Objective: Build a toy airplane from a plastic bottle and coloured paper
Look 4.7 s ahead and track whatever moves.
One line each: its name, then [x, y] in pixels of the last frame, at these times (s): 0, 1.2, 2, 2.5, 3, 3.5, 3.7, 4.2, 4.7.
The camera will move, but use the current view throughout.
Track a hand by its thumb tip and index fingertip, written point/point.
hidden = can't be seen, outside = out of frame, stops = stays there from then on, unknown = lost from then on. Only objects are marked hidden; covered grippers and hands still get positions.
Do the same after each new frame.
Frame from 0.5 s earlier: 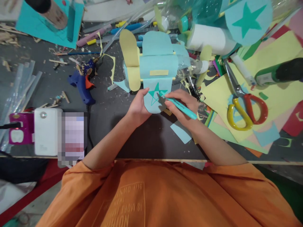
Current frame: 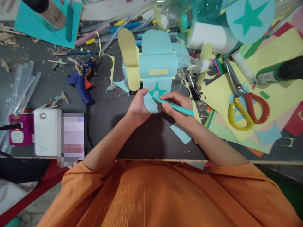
teal marker pen: [177, 108] [174, 111] [175, 115] [175, 113] [178, 111] [174, 113] [173, 115] [176, 111] [173, 115]
right hand: [162, 104]/[160, 102] [159, 108]/[158, 108] [159, 112]/[158, 112] [160, 109]/[159, 109] [163, 106]/[162, 106] [160, 109]/[158, 109] [159, 112]/[158, 111] [162, 107]/[160, 106] [158, 112]/[157, 110]

